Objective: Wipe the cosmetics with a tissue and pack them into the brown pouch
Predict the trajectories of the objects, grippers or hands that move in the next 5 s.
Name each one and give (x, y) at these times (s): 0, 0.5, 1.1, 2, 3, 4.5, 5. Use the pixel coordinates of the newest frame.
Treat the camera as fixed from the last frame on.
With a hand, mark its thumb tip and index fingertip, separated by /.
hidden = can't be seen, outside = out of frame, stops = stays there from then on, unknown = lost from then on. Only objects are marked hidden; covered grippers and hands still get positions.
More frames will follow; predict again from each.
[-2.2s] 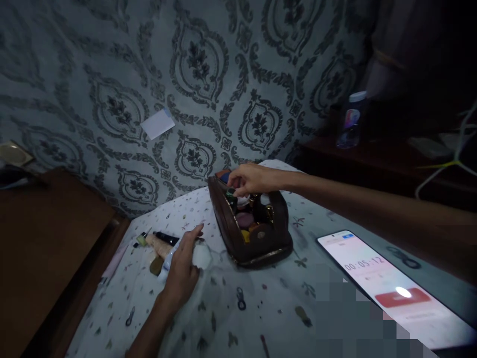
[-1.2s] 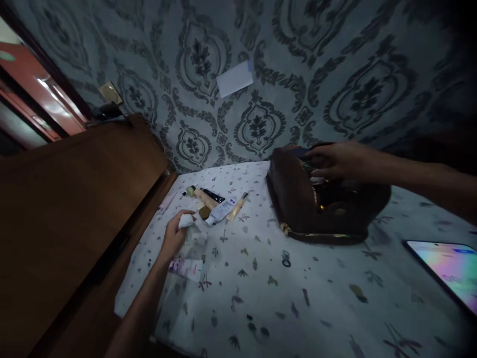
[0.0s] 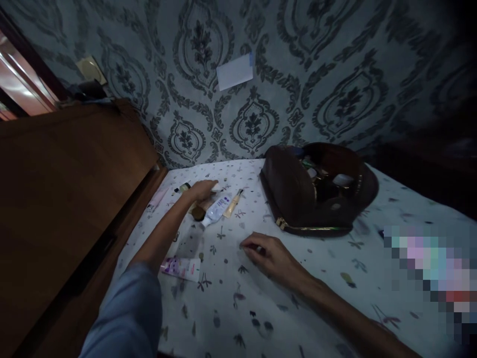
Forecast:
white tissue: hidden (234, 220) (226, 220) (234, 238) (215, 243) (309, 218) (311, 224)
slim black cosmetic tube: (224, 204) (246, 222) (238, 253) (232, 221) (222, 244) outside (329, 140)
left hand: (214, 193)/(218, 185) (246, 213)/(240, 210) (231, 220)/(228, 206) (244, 233)/(237, 224) (213, 213)/(222, 213) (325, 184)/(310, 192) (316, 209)/(311, 201)
right hand: (244, 248)/(239, 250) (241, 239)/(234, 236) (236, 249)/(238, 263) (233, 253)/(243, 252) (224, 259)/(226, 268) outside (332, 130)/(331, 140)

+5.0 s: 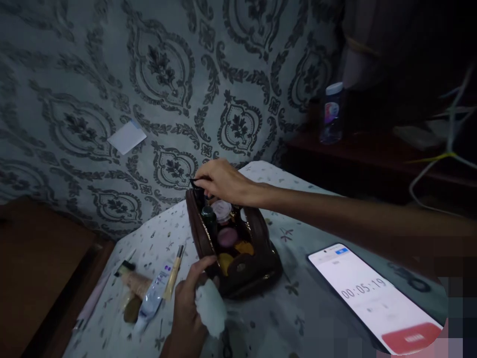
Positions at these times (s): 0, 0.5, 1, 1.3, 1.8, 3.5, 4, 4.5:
white tissue: (211, 305) (211, 309) outside outside outside (148, 341) (149, 331) (168, 342)
small pink tube with purple print: outside outside outside outside hidden (174, 336) (175, 334) (188, 316)
left hand: (214, 278)/(214, 261) (215, 281)/(214, 260) (191, 347)/(194, 312) outside outside (131, 315)/(155, 305) (133, 328)/(159, 307) (162, 335)/(179, 315)
right hand: (197, 182)/(200, 192) (206, 198)/(202, 197) (183, 225)/(182, 226) outside outside outside/(161, 347) outside/(161, 343) (161, 347)/(173, 332)

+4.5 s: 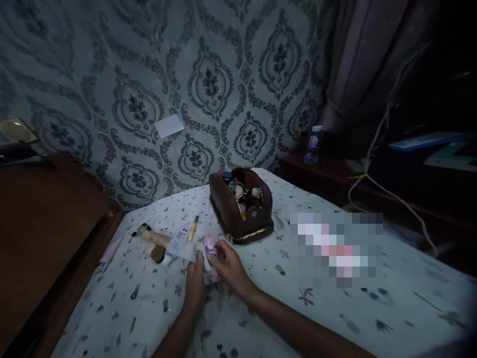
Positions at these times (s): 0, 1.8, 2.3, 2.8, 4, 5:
white tissue: (203, 261) (194, 251) (139, 238) (105, 263) (155, 275) (159, 275)
small pink tube with purple print: (211, 254) (207, 256) (199, 262) (202, 255) stops
large pale pink tube with silver cap: (110, 251) (110, 251) (110, 251) (108, 256) (174, 289) (176, 291)
left hand: (202, 253)/(207, 250) (194, 248)/(186, 237) (131, 247)/(132, 234) (108, 274)/(105, 271) (146, 284)/(149, 279) (149, 281)/(152, 280)
right hand: (207, 254)/(210, 252) (200, 263)/(206, 260) (204, 267)/(207, 265) (210, 260)/(208, 250) (182, 306)/(178, 296) (183, 303)/(181, 289)

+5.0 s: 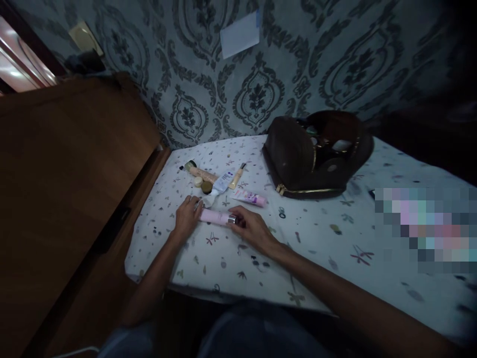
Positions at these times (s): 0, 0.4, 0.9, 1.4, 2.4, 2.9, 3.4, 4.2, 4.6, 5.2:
white tissue: (208, 201) (228, 211) (218, 206) (213, 204) (217, 212) (207, 209) (218, 218) (223, 233) (228, 204) (218, 202)
large pale pink tube with silver cap: (218, 217) (233, 218) (224, 220) (220, 219) (221, 221) (217, 222) (222, 224) (245, 212) (243, 215) (237, 219)
left hand: (200, 202)/(201, 203) (230, 217)/(231, 214) (214, 210)/(212, 213) (206, 201)/(205, 212) (217, 219)/(212, 222) (207, 229)/(201, 224) (226, 236)/(222, 221) (236, 232)/(224, 243) (232, 208)/(233, 194) (220, 189)/(218, 205)
right hand: (230, 224)/(228, 214) (231, 224)/(236, 220) (229, 229)/(237, 221) (232, 226)/(229, 220) (230, 225)/(230, 211) (229, 221)/(231, 218) (230, 229)/(229, 218) (240, 211)/(233, 211) (233, 220)/(237, 222) (229, 232)/(230, 224)

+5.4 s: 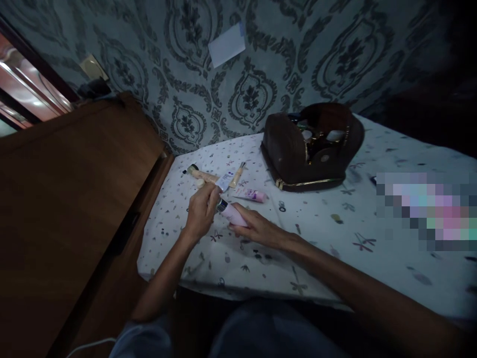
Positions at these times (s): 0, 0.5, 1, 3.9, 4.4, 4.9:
white tissue: (217, 202) (218, 197) hidden (249, 222) (241, 216) (234, 211)
large pale pink tube with silver cap: (234, 214) (230, 219) (238, 227) (236, 202) (239, 214) (246, 204)
left hand: (218, 189)/(221, 199) (220, 200)/(219, 203) (220, 202)/(219, 202) (246, 215)/(249, 202) unknown
right hand: (227, 228)/(227, 219) (232, 235)/(224, 219) (230, 217)/(221, 219) (238, 197)/(228, 205) (247, 210)/(231, 211) (259, 191)/(249, 196)

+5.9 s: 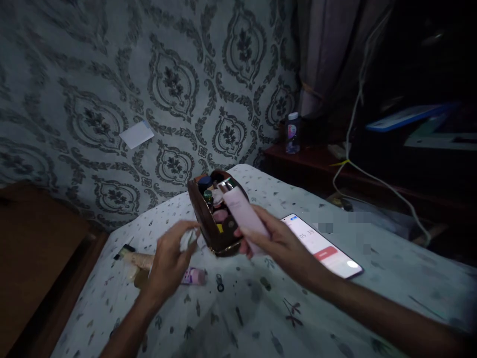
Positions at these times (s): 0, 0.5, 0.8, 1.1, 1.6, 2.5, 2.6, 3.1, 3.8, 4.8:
white tissue: (192, 239) (208, 192) (204, 189) (204, 189) (200, 189) (184, 186) (176, 186) (129, 254) (138, 275) (137, 274)
large pale pink tube with silver cap: (244, 212) (251, 187) (237, 191) (221, 197) (213, 201) (209, 195) (210, 195) (209, 194) (216, 155) hidden
left hand: (196, 236)/(203, 230) (206, 195)/(213, 192) (201, 191)/(211, 191) (201, 191)/(209, 191) (199, 191)/(208, 189) (192, 186)/(195, 182) (184, 187)/(188, 184) (140, 251)/(143, 249) (143, 269)/(146, 268) (151, 265)/(148, 268)
right hand: (240, 229)/(230, 211) (256, 194)/(253, 187) (238, 192)/(236, 189) (220, 195)/(226, 196) (220, 203)/(217, 207) (210, 204)/(211, 201) (208, 204)/(212, 201) (206, 201)/(212, 202) (214, 150)/(223, 153) unknown

